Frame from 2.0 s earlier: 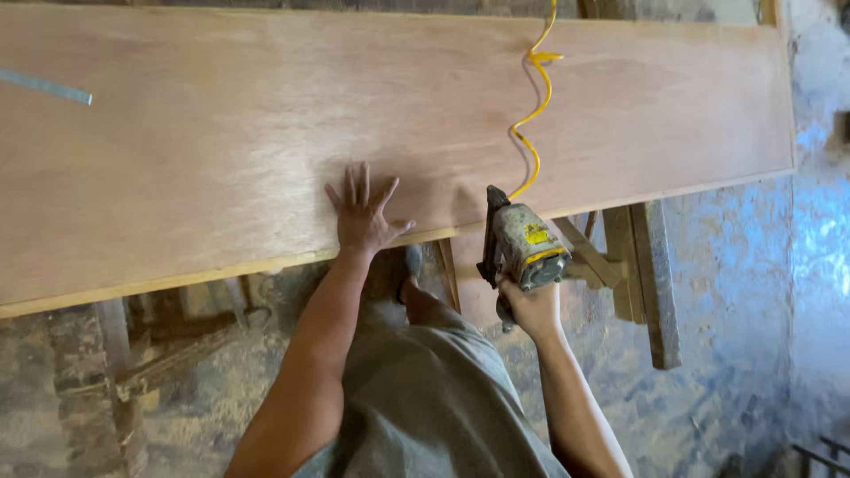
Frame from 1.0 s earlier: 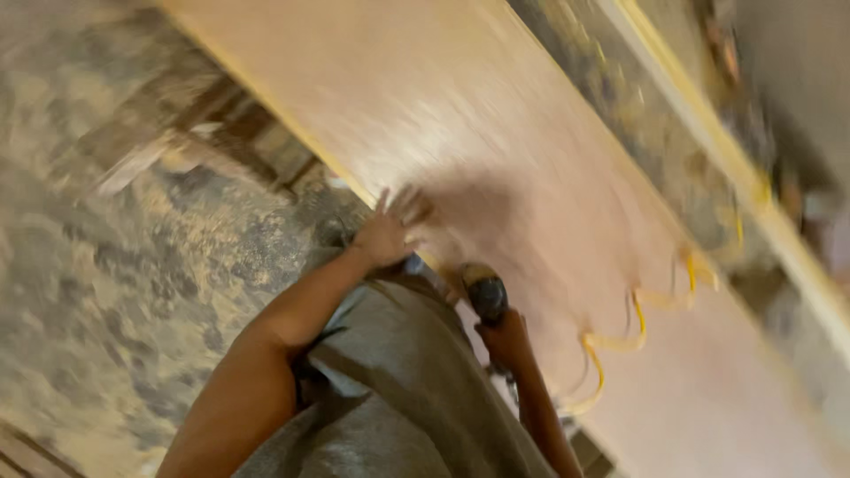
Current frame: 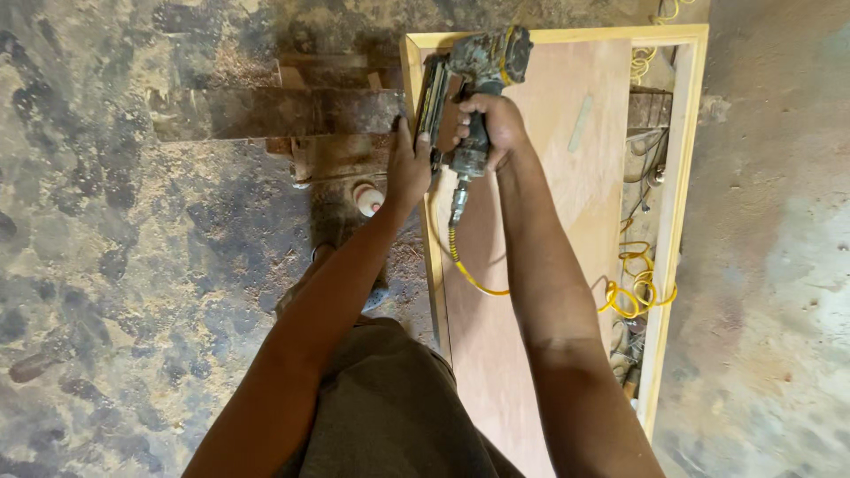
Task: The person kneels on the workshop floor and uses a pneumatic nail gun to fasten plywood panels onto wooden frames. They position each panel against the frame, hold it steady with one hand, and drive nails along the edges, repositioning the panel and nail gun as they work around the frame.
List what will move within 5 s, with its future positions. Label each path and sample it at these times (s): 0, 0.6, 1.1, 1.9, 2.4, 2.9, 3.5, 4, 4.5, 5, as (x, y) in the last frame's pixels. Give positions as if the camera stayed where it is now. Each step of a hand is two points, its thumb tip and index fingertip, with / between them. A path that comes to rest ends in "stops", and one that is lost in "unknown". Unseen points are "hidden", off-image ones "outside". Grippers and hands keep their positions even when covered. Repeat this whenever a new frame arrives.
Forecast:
pneumatic nail gun: (471, 100) (477, 115) (480, 153) (485, 221) (521, 289) (553, 346) (567, 333) (545, 311) (501, 282) (485, 220)
yellow coiled air hose: (614, 299) (617, 286) (619, 298) (611, 327) (613, 343) (630, 335) (640, 335) (633, 334) (628, 346) (616, 334)
left hand: (426, 125)/(402, 105) (435, 148)/(410, 128) (438, 178)/(415, 157) (443, 242)/(421, 220) (466, 321)/(459, 300) (499, 351)/(491, 343) (490, 290)/(493, 277) (417, 263)/(430, 257) (442, 271)/(443, 268) (444, 236)/(420, 216)
right hand: (457, 91)/(460, 98) (463, 118)/(466, 121) (470, 159)/(470, 159) (476, 227)/(471, 222) (519, 295)/(517, 282) (556, 355)/(550, 344) (569, 343)/(565, 316) (542, 323)/(534, 292) (494, 294)/(494, 286) (480, 224)/(479, 225)

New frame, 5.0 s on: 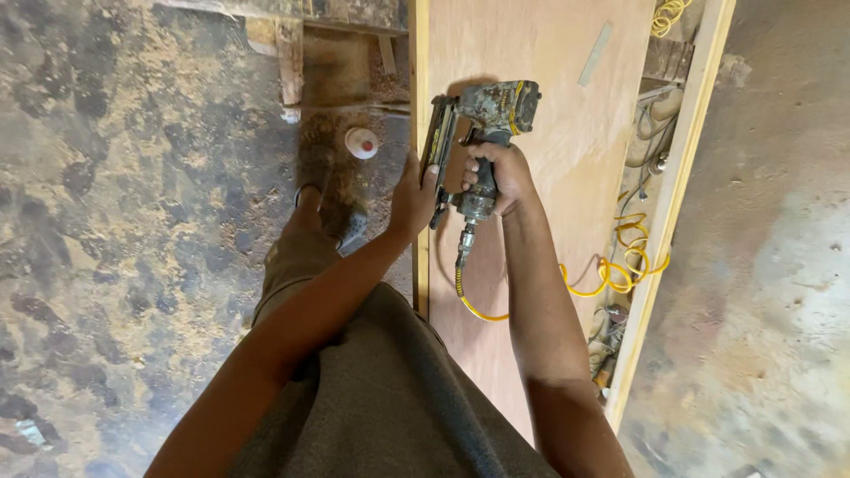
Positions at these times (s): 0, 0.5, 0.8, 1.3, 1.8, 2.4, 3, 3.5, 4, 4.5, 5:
pneumatic nail gun: (479, 143) (478, 164) (477, 188) (475, 226) (472, 256) (470, 285) (467, 309) (469, 324) (529, 322) (532, 330) (547, 343)
yellow coiled air hose: (604, 275) (602, 281) (600, 288) (599, 301) (592, 312) (587, 329) (581, 341) (585, 341) (609, 314) (611, 294) (624, 289)
left hand: (433, 165)/(411, 143) (433, 184)/(413, 161) (431, 206)/(412, 183) (430, 240)/(410, 213) (431, 264)/(412, 238) (432, 290)/(412, 263) (428, 309)/(413, 281) (427, 348)/(422, 312) (485, 335)/(485, 318) (551, 138)/(548, 125) (575, 51)/(574, 41)
right hand: (473, 147)/(472, 149) (470, 170)/(469, 168) (469, 196)/(466, 192) (468, 233)/(464, 230) (468, 264)/(462, 257) (465, 295)/(458, 287) (460, 316)/(455, 310) (468, 332)/(465, 326) (540, 326)/(532, 319) (546, 345)/(544, 321) (551, 360)/(549, 337)

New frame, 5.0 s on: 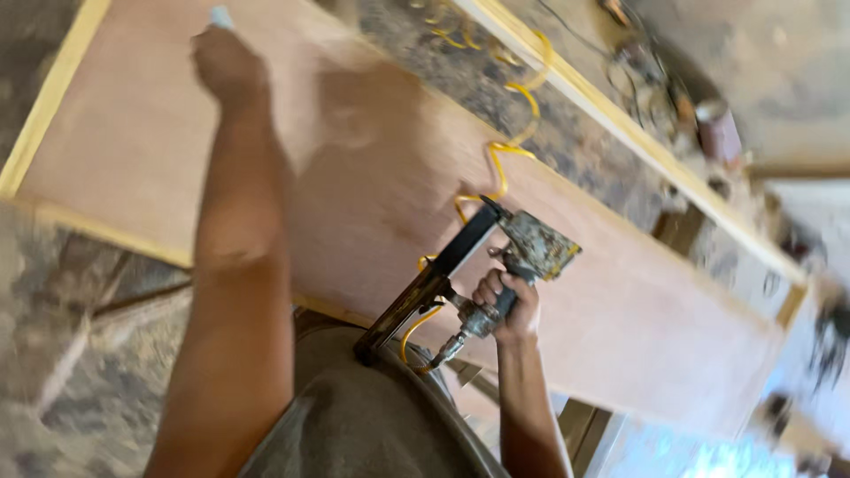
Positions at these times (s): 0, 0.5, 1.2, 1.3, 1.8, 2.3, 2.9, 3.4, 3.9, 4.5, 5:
pneumatic nail gun: (494, 266) (506, 279) (543, 287) (545, 293) (542, 315) (518, 343) (504, 308) (516, 300) (531, 284) (529, 283) (435, 317)
strip of nails: (220, 19) (374, 117) (452, 217) (464, 232) (526, 311) (491, 323) (478, 297) hidden hidden hidden hidden
yellow coiled air hose: (502, 149) (504, 166) (546, 179) (552, 186) (553, 210) (537, 237) (503, 207) (521, 209) (526, 225) (530, 231) (540, 242)
left hand: (233, 40)/(222, 37) (360, 109)/(364, 117) (491, 269)/(492, 253) (510, 280)/(507, 275) (493, 304)/(485, 303) (478, 318)/(458, 313) (332, 370)/(369, 334) (398, 338)/(412, 317) (483, 328)/(494, 307) (537, 325)/(542, 318) (418, 316)/(423, 310)
right hand: (508, 278)/(494, 255) (516, 293)/(505, 264) (544, 300)/(531, 278) (546, 308)/(535, 282) (549, 326)/(530, 300) (525, 352)/(512, 347) (525, 304)/(513, 292) (534, 310)/(504, 284) (549, 299)/(539, 296) (537, 298)/(515, 278) (437, 327)/(442, 328)

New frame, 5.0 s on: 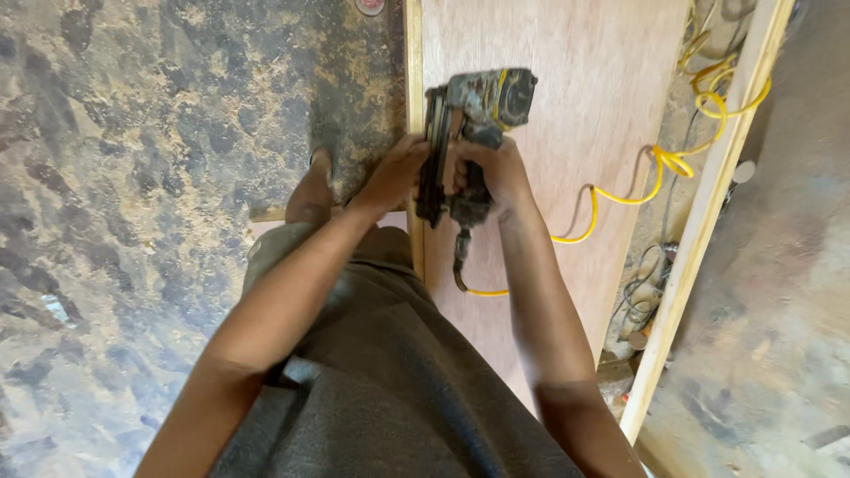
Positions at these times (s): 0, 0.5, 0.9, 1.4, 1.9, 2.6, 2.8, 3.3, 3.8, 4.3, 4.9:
pneumatic nail gun: (473, 135) (466, 81) (466, 83) (469, 133) (467, 152) (465, 182) (466, 192) (459, 222) (456, 244) (452, 270) (455, 306)
yellow coiled air hose: (651, 173) (627, 151) (623, 145) (625, 164) (622, 171) (612, 185) (611, 194) (573, 212) (551, 247) (546, 265) (549, 303)
left hand: (430, 145)/(437, 149) (434, 122)/(409, 87) (432, 124)/(412, 88) (430, 154)/(405, 131) (432, 171)/(408, 149) (429, 195)/(410, 169) (430, 204)/(409, 179) (427, 229)/(408, 201) (426, 248)/(410, 216) (422, 271)/(406, 237) (423, 303)/(413, 272)
right hand: (460, 145)/(462, 153) (458, 91)/(452, 90) (454, 96)/(452, 97) (463, 144)/(461, 143) (459, 160)/(454, 157) (455, 191)/(449, 187) (456, 203)/(451, 195) (452, 231)/(448, 224) (450, 256)/(448, 247) (445, 281)/(444, 273) (448, 316)/(446, 310)

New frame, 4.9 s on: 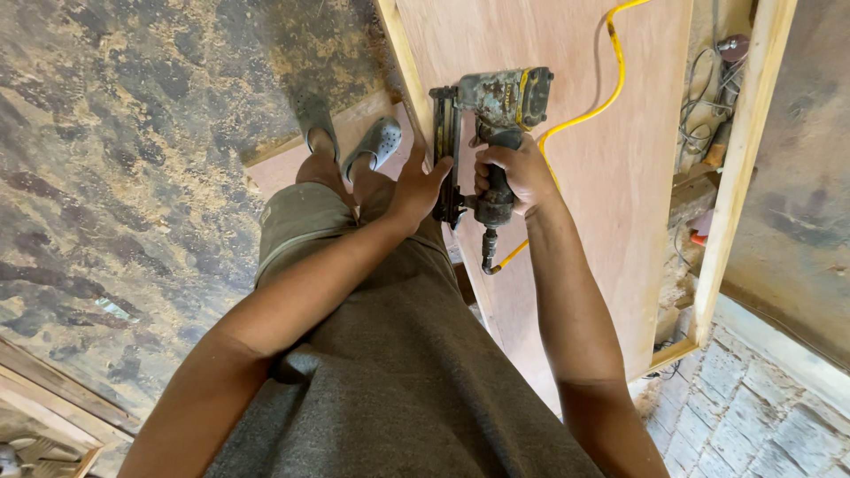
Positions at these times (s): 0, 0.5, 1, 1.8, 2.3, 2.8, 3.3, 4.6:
pneumatic nail gun: (489, 138) (496, 179) (503, 210) (507, 254) (498, 263) (447, 314) (442, 305) (501, 321)
yellow coiled air hose: (616, 80) (616, 123) (613, 162) (603, 203) (560, 270) (447, 346) (439, 332) (594, 296)
left hand: (449, 161)/(426, 130) (458, 195)/(443, 172) (464, 227)/(439, 198) (473, 261)/(448, 223) (409, 240)/(412, 200) (214, 221)/(223, 189) (265, 277)/(270, 250) (467, 316)/(453, 283)
right hand: (483, 154)/(479, 148) (491, 193)/(494, 189) (498, 227)/(491, 217) (503, 268)/(499, 258) (487, 287)/(492, 284) (448, 286)/(441, 286) (457, 270)/(448, 273) (491, 332)/(494, 321)

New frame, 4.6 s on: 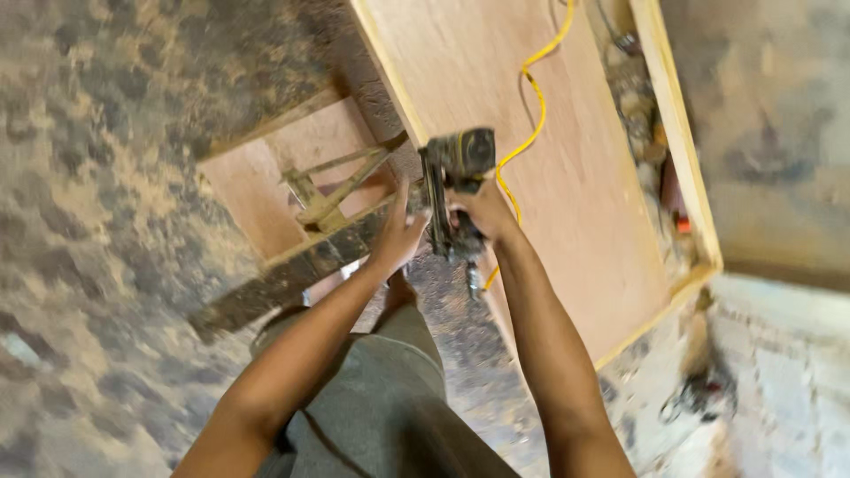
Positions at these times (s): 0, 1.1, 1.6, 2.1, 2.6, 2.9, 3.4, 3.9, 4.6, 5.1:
pneumatic nail gun: (456, 186) (451, 71) (464, 104) (481, 146) (493, 182) (501, 204) (515, 236) (525, 262) (538, 303) (551, 328)
yellow coiled air hose: (538, 106) (555, 22) (560, 38) (571, 67) (581, 101) (584, 119) (587, 148) (598, 181) (606, 228) (615, 257)
left hand: (424, 214)/(403, 182) (428, 123)/(395, 109) (442, 151)/(423, 138) (459, 189)/(424, 171) (472, 219)/(440, 201) (479, 237)/(449, 216) (491, 265)/(455, 240) (498, 289)/(459, 267) (509, 321)/(472, 297) (522, 344)/(489, 315)
right hand: (448, 202)/(449, 191) (449, 82)/(445, 85) (462, 113)/(457, 114) (479, 156)/(474, 155) (491, 190)/(490, 193) (499, 210)/(495, 211) (513, 245)/(510, 246) (524, 271)/(521, 272) (535, 311)/(534, 310) (549, 336)/(545, 333)

